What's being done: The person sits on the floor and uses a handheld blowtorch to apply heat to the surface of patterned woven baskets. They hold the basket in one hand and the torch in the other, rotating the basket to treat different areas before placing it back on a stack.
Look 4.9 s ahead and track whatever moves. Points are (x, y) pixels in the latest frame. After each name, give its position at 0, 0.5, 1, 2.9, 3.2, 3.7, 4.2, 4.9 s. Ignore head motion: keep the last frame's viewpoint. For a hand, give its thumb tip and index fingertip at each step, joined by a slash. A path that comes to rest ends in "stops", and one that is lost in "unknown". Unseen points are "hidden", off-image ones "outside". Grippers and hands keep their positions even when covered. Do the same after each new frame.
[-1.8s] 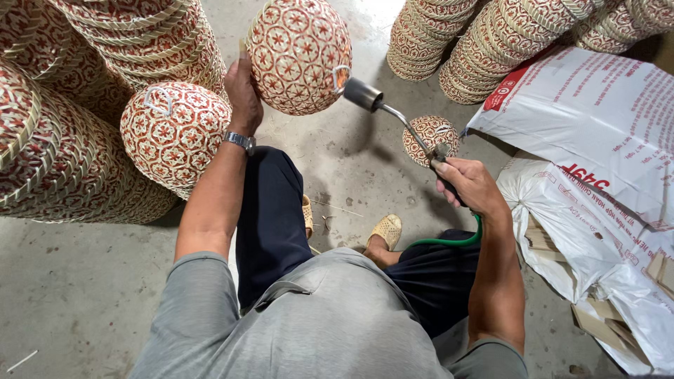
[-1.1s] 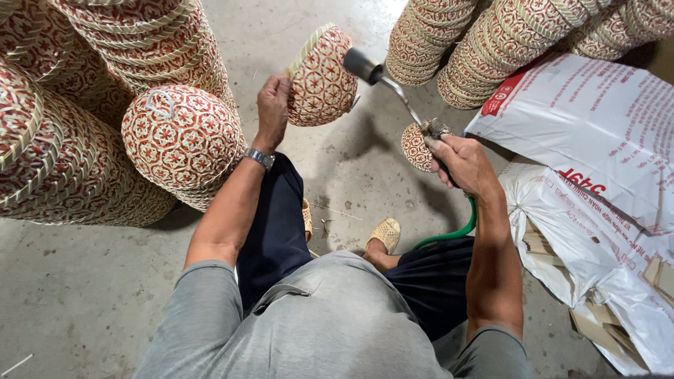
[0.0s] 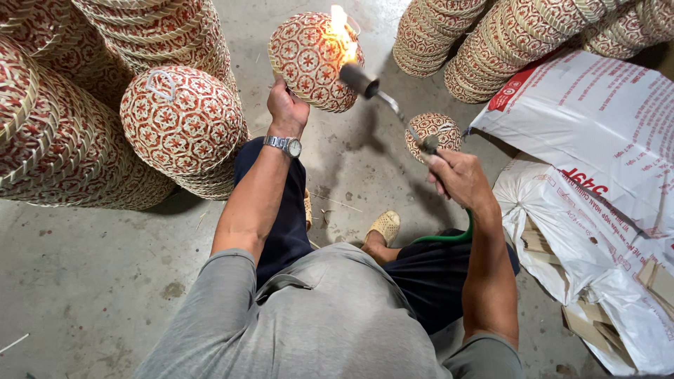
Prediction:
gas blowtorch with green hose: (398, 111) (424, 114) (429, 91) (422, 97) (489, 91) (510, 90) (509, 100) (505, 104)
red patterned woven basket: (315, 61) (317, 45) (313, 40) hidden (169, 124) stops
red patterned woven basket: (433, 137) (433, 137) (433, 137) (433, 137) (433, 137) (433, 137) (425, 146) (414, 164)
left hand: (277, 70)/(290, 59) (260, 46)/(275, 40) (258, 45)/(274, 45) unknown
right hand: (431, 157)/(432, 176) (455, 158)/(457, 182) (467, 153)/(463, 169) (440, 149)/(435, 159) (479, 137)/(475, 149) (495, 152)/(495, 157) (499, 157)/(503, 163) (496, 156)/(501, 158)

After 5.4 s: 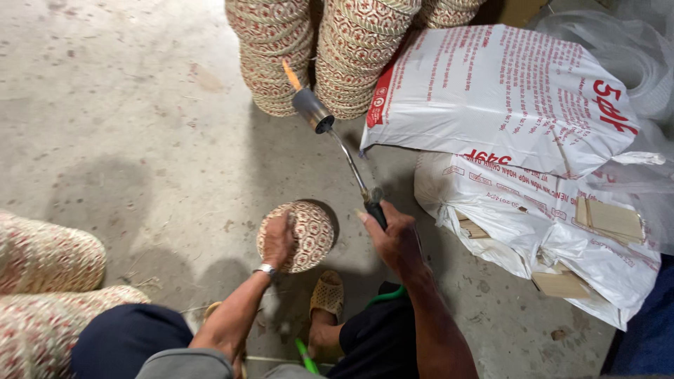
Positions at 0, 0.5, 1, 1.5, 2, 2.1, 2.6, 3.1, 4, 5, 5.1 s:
gas blowtorch with green hose: (349, 158) (327, 177) (256, 254) (266, 237) (278, 222) (272, 215) (235, 207) (230, 209) (231, 233) (263, 241) (261, 253)
red patterned woven basket: (297, 237) (223, 185) (169, 173) (166, 163) (179, 172) (182, 174) (203, 183) stops
left hand: (291, 220)/(289, 207) (176, 216)/(182, 215) (125, 223)/(132, 217) (135, 218)/(140, 215) (132, 226)/(138, 210) (138, 228)/(141, 211) (154, 230)/(158, 213) (151, 227)/(160, 214) (153, 217)/(159, 219) (141, 219)/(152, 210) (137, 215)/(151, 209)
right hand: (362, 215)/(374, 215) (354, 230)/(359, 233) (311, 288)/(316, 276) (320, 274)/(339, 279) (321, 259)/(340, 269) (319, 253)/(338, 263) (288, 247)/(310, 253) (289, 252)/(313, 257) (301, 268)/(319, 274) (308, 262)/(333, 263) (308, 269)/(335, 269)

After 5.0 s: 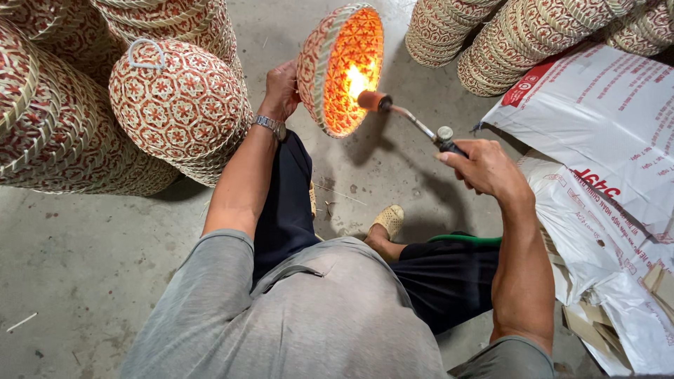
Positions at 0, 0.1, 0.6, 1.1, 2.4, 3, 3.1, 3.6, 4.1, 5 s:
gas blowtorch with green hose: (412, 118) (402, 128) (397, 107) (418, 112) (432, 99) (411, 117) (418, 104) (416, 106) (411, 94) (427, 84)
red patterned woven basket: (340, 71) (340, 70) (340, 67) (327, 57) (332, 70) (343, 73) (344, 77) (339, 67) (352, 83) (375, 135)
left hand: (300, 60)/(310, 59) (298, 56)/(308, 59) (299, 58)/(309, 58) (290, 62)/(296, 64) (287, 51)/(290, 62) (299, 58)/(311, 57) (299, 58)/(311, 57) (290, 52)/(300, 49) (306, 67)/(314, 67) (348, 152)/(357, 149)
right hand: (440, 154)/(456, 169) (436, 160)/(454, 175) (424, 146)/(439, 160) (459, 159)/(465, 174) (464, 144)/(473, 163) (442, 151)/(454, 166) (441, 145)/(453, 157) (443, 151)/(453, 161) (442, 142)/(444, 152) (406, 150)/(411, 150)

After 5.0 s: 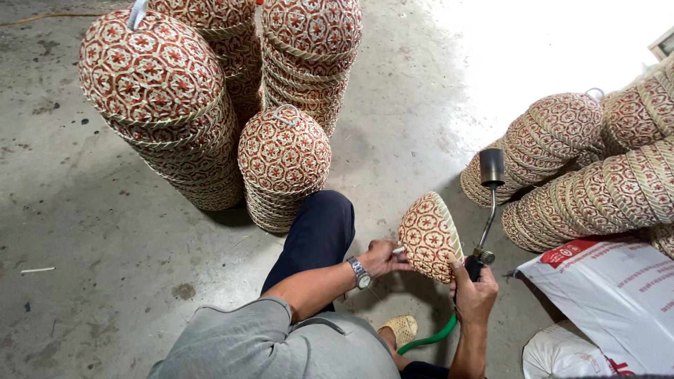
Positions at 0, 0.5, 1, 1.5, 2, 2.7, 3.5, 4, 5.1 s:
gas blowtorch with green hose: (492, 216) (480, 220) (476, 240) (502, 231) (502, 216) (516, 216) (478, 222) (479, 221) (501, 214)
red patterned woven basket: (430, 238) (430, 272) (410, 185) (415, 155) (420, 150) (421, 139) (415, 132) (413, 135) (425, 144)
left hand: (397, 243)/(405, 244) (419, 257)/(431, 234) (402, 174)/(391, 183) (390, 135)/(388, 145) (392, 121)/(388, 135) (375, 114)/(389, 117) (367, 124)/(385, 121) (374, 126)/(388, 125) (397, 134)/(393, 145)
right hand: (456, 259)/(461, 262) (462, 275)/(467, 274) (488, 284)/(486, 300) (509, 279)/(507, 300) (523, 274)/(526, 293) (534, 274)/(535, 295) (497, 275)/(498, 290) (486, 270)/(487, 286) (511, 263)/(508, 285)

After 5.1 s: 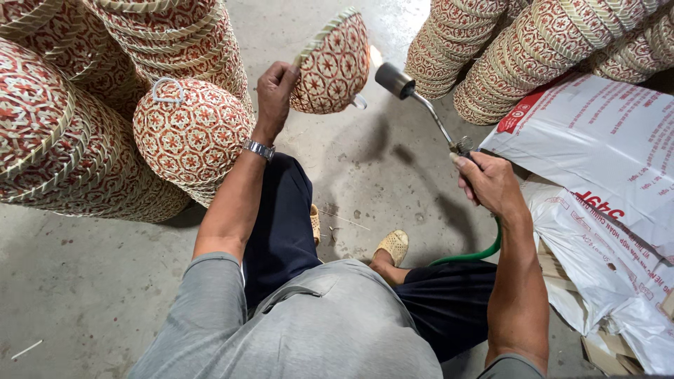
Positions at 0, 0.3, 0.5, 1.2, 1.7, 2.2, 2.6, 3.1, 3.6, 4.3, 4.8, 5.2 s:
gas blowtorch with green hose: (432, 111) (426, 103) (422, 103) (450, 129) (426, 108) (455, 111) (441, 117) (443, 117) (429, 117) (466, 100) (632, 108) outside
red patterned woven basket: (330, 64) (346, 82) (347, 80) (347, 66) (349, 86) (193, 84) (171, 111) (183, 114) (194, 119) stops
left hand: (295, 66)/(297, 80) (316, 80)/(320, 89) (320, 82)/(330, 91) (298, 67)/(311, 67) (332, 82)/(328, 84) (144, 136)/(132, 117) (130, 149)/(103, 154) (180, 66)/(165, 62) unknown
right hand: (456, 157)/(460, 179) (453, 148)/(459, 170) (445, 151)/(452, 172) (476, 171)/(477, 188) (468, 161)/(474, 180) (467, 163)/(465, 178) (457, 169)/(455, 183) (456, 171)/(456, 186) (447, 171)/(449, 184) (458, 168)/(461, 180) (551, 173)/(549, 177) (620, 193)/(613, 195)

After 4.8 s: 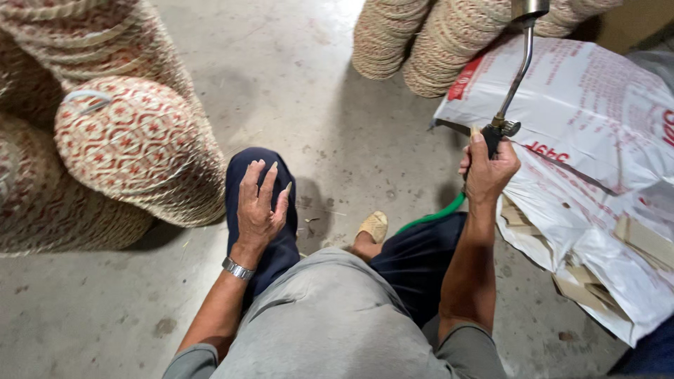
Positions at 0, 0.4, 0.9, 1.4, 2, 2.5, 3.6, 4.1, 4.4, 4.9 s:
gas blowtorch with green hose: (526, 61) (624, 78) outside outside (643, 87) (620, 91) (626, 96) (654, 83) outside outside
tall stack of woven baskets: (458, 37) (458, 37) (458, 37) (458, 37) (458, 37) (458, 37) (478, 4) outside outside (513, 32)
left hand: (286, 191)/(275, 167) (342, 167)/(341, 133) (398, 109)/(399, 74) (447, 42)/(452, 26) (450, 6)/outside (448, 20)/(452, 16) (488, 13)/outside outside unknown
right hand: (476, 132)/(476, 136) (535, 137)/(531, 141) (582, 138)/(575, 141) (580, 128)/(572, 136) (561, 128)/(560, 132) (549, 134)/(548, 138) (555, 136)/(553, 140) (578, 122)/(568, 137) (624, 154)/(610, 164) outside/(663, 229)

